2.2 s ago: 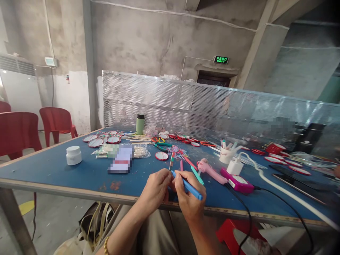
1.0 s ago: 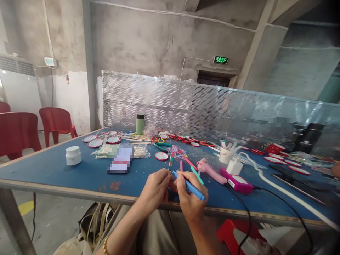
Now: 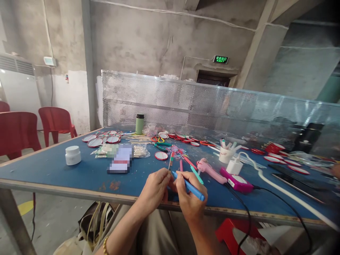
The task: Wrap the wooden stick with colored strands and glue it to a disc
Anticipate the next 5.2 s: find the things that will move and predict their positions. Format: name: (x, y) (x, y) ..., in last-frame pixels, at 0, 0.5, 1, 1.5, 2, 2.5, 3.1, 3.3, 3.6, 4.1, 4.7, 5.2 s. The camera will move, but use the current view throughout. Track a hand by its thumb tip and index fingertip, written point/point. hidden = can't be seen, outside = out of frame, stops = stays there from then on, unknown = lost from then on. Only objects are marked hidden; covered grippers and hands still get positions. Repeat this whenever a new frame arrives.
blue marker pen: (188, 186) (187, 185) (186, 185) (186, 184) (186, 183) (188, 186) (189, 186) (189, 186) (194, 180) (197, 175) (201, 177) (198, 179)
thin wooden stick with colored bands: (170, 162) (170, 163) (171, 163) (170, 163) (171, 162) (168, 161) (167, 162) (166, 161) (168, 163) (170, 161) (177, 162) (178, 163)
left hand: (173, 173)/(171, 184) (173, 173)/(169, 186) (172, 174)/(167, 186) (173, 174)/(167, 186) (173, 173)/(168, 186) (171, 172)/(172, 182) (172, 173)/(170, 178) (172, 172)/(170, 179) (173, 174)/(173, 179) (174, 174)/(172, 179) (185, 173)/(181, 180) (185, 175)/(182, 183)
right hand: (180, 175)/(176, 178) (179, 175)/(175, 176) (178, 174)/(174, 176) (178, 174)/(173, 176) (177, 174)/(174, 176) (180, 176)/(176, 175) (181, 175)/(177, 176) (181, 175)/(177, 177) (184, 172)/(180, 176) (187, 167)/(183, 170) (192, 167)/(188, 167) (187, 170)/(185, 175)

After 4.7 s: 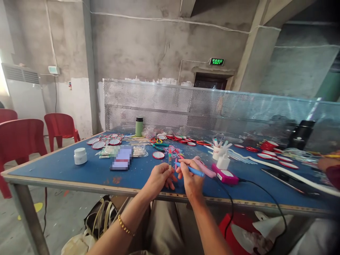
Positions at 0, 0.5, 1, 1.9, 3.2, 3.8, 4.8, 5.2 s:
right hand: (181, 161)/(179, 162) (178, 164)/(176, 169) (178, 165)/(177, 172) (178, 164)/(176, 168) stops

